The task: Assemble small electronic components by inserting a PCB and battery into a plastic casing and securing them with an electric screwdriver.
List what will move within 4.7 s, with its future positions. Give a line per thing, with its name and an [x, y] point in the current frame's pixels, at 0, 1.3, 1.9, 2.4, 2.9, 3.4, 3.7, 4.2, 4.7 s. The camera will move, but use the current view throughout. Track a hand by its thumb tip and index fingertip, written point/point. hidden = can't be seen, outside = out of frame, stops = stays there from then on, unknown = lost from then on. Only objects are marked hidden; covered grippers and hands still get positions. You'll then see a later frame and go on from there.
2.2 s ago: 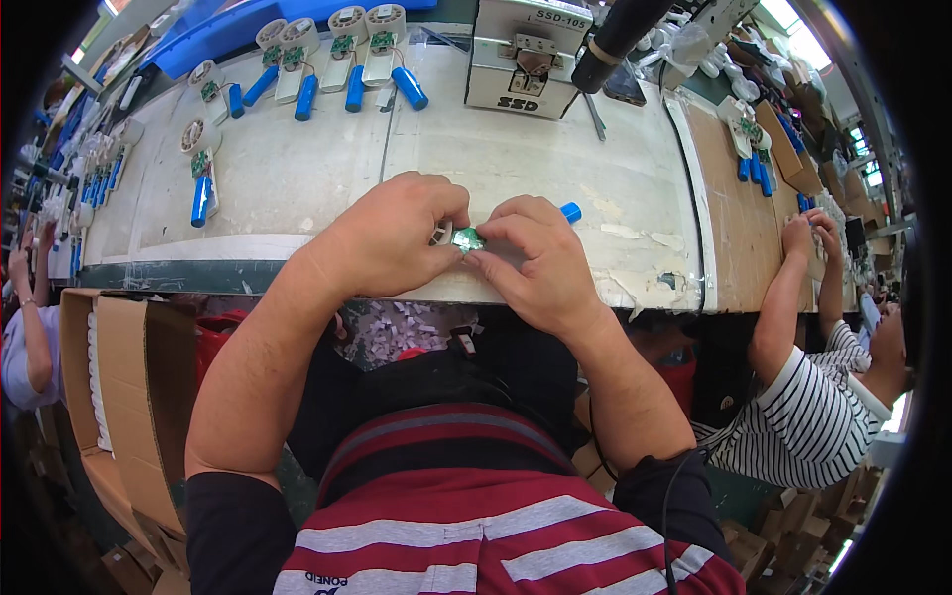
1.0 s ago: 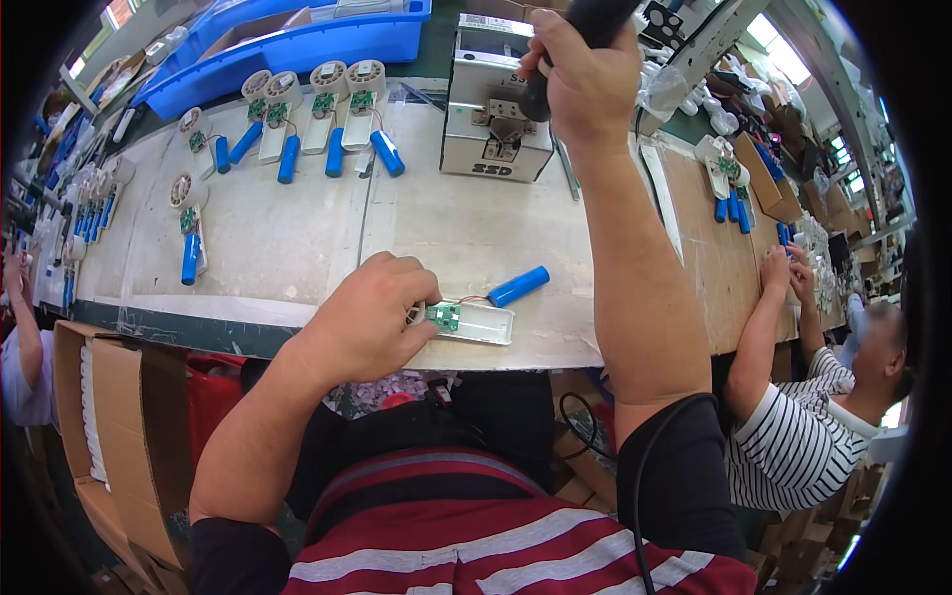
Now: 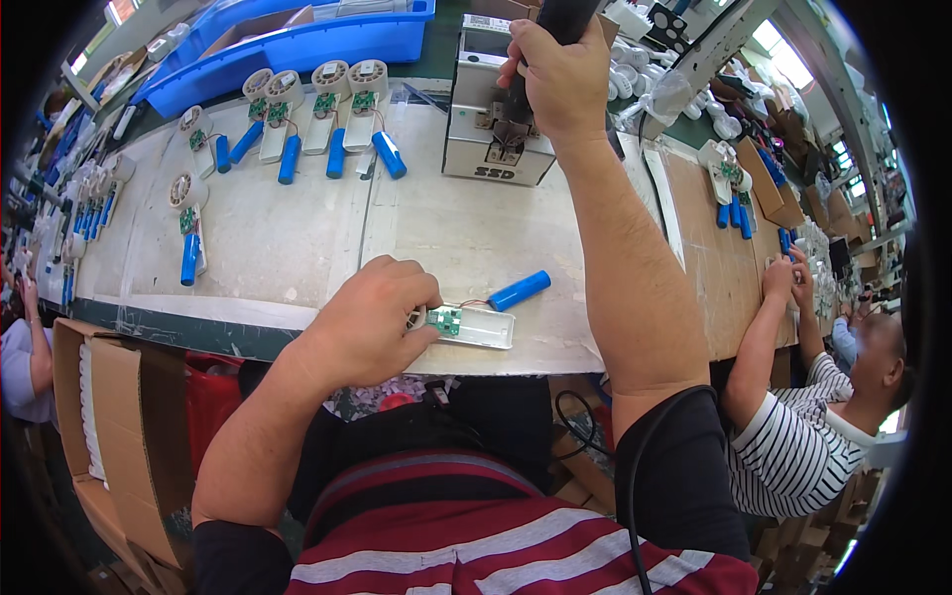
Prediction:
black electric screwdriver: [550, 36] [588, 196] [569, 209] [567, 197] [612, 26] [575, 27] [563, 28] [590, 62] [583, 203]
white fan casing with PCB and blue battery: hidden [439, 328] [438, 327] [435, 324] [445, 317] [446, 306] [446, 305] [442, 310] [433, 314]
right hand: [514, 24]/outside [475, 244]/[500, 149] [457, 259]/[476, 171] [459, 254]/[478, 167] [555, 8]/outside [534, 23]/[554, 1] [521, 29]/[538, 4] [531, 71]/[561, 37] [467, 247]/[508, 132]

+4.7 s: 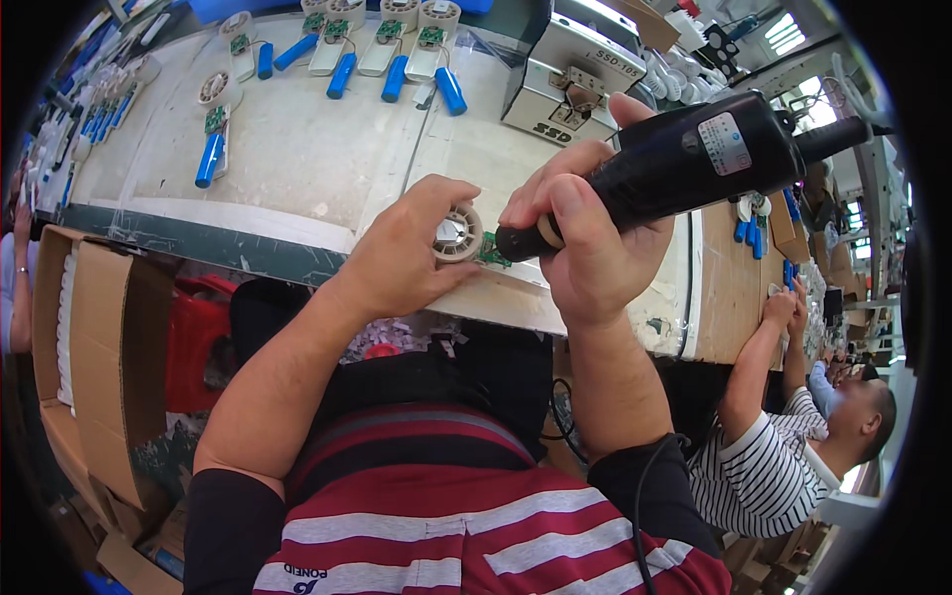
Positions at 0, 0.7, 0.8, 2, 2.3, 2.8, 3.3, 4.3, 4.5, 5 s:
black electric screwdriver: [677, 167] [637, 184] [637, 189] [730, 109] [721, 108] [732, 115] [741, 130] [692, 81] stops
white fan casing with PCB and blue battery: [489, 248] [478, 246] [479, 247] [285, 147] [285, 147] [256, 126] [270, 131] [247, 123] stops
white fan casing with PCB and blue battery: hidden hidden hidden hidden hidden hidden hidden [734, 193] [732, 214] [658, 268]
white fan casing with PCB and blue battery: hidden hidden hidden hidden hidden hidden hidden [751, 196] [747, 213] [660, 235]
left hand: [471, 267]/[474, 191] [477, 271]/[477, 198] [477, 271]/[476, 197] [276, 135]/[292, 85] [387, 222]/[379, 196] [300, 207]/[314, 195] [262, 143]/[267, 111] [385, 244]/[390, 220] [391, 240]/[395, 216] [403, 238]/[407, 217]
right hand: [562, 179]/[611, 88] [528, 202]/[577, 115] [525, 204]/[576, 116] [648, 133]/[671, 111] [642, 132]/[659, 118] [646, 144]/[665, 128] [628, 176]/[651, 155] [731, 209]/[731, 203] [734, 239]/[735, 235] [666, 297]/[670, 288]

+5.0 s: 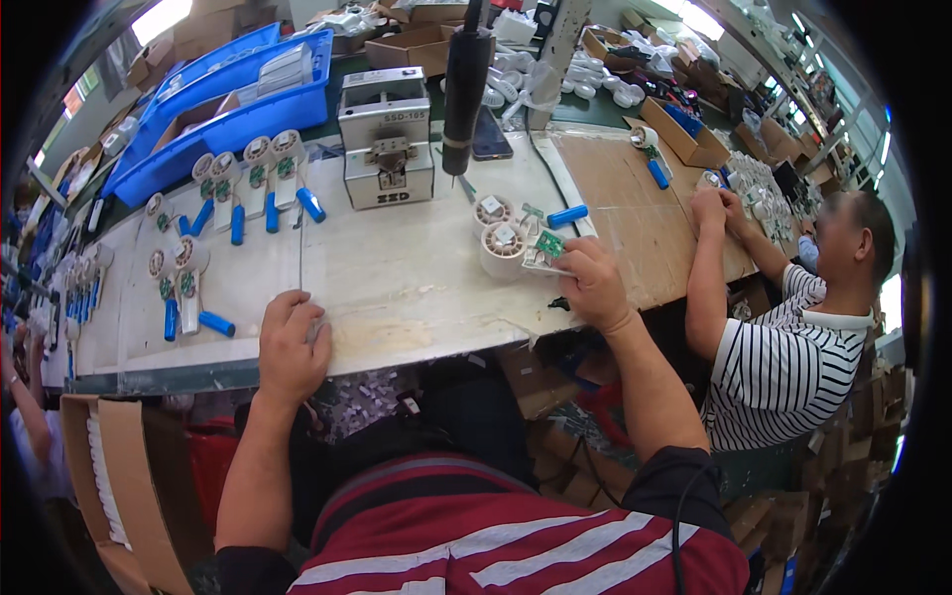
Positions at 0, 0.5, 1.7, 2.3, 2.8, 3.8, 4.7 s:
black electric screwdriver: [464, 92] [464, 92] [464, 92] [464, 92] [429, 76] [391, 81] [368, 84]
white fan casing with PCB and blue battery: [541, 253] [412, 304] [370, 310] [371, 315] stops
white fan casing with PCB and blue battery: [521, 226] [484, 223] stops
left hand: [320, 329]/[316, 312] [393, 337]/[381, 268] [364, 326]/[359, 298] [361, 326]/[358, 308] stops
right hand: [565, 272]/[560, 264] [446, 323]/[441, 313] [381, 326]/[375, 303] [403, 281]/[414, 252] [404, 81]/[417, 67] [370, 84]/[385, 58] [360, 129]/[341, 97]

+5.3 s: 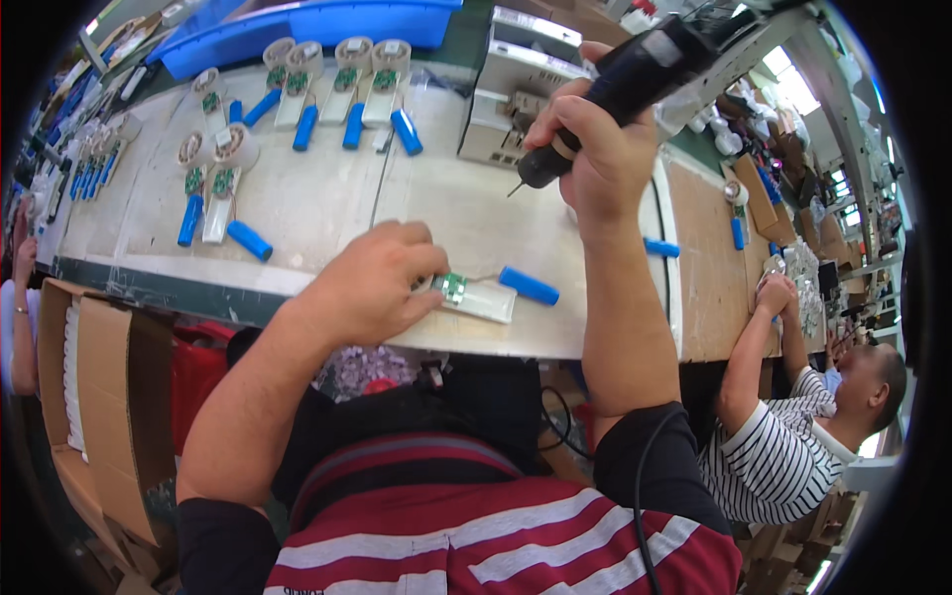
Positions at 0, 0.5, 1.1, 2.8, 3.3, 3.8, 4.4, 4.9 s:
black electric screwdriver: [625, 89] [617, 175] [592, 182] [622, 53] [615, 48] [644, 126] [589, 198] [560, 225]
right hand: [561, 104]/[580, 52] [533, 197]/[546, 111] [498, 215]/[520, 130] [568, 47]/[591, 21] [562, 52]/[587, 22] [579, 127]/[601, 77] [485, 233]/[512, 140] [450, 262]/[479, 181]

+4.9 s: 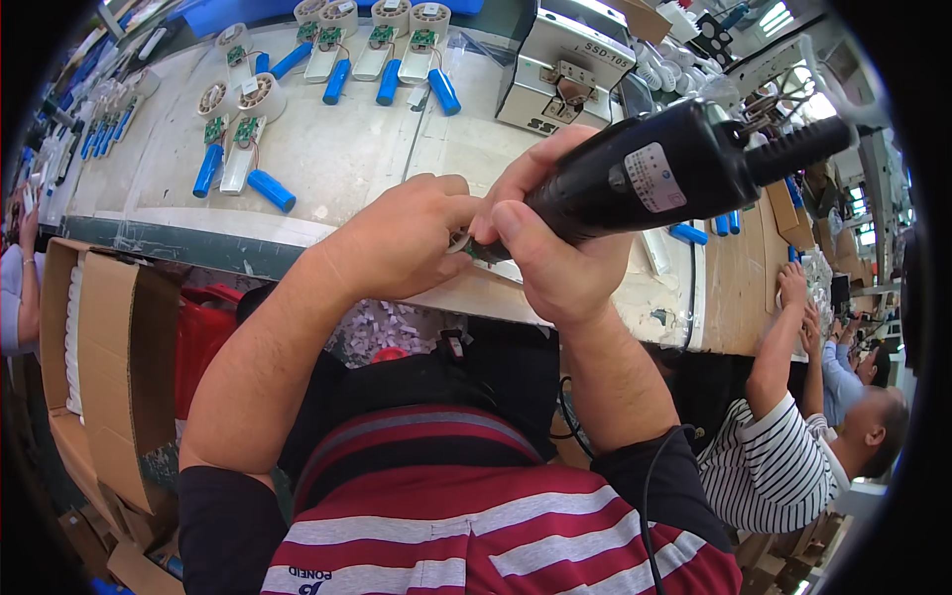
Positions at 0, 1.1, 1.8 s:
black electric screwdriver: [625, 178] [632, 187] [572, 129]
white fan casing with PCB and blue battery: [476, 250] [484, 241] [470, 227]
right hand: [495, 214]/[532, 133] [531, 183]/[574, 152] [494, 148]/[540, 124]

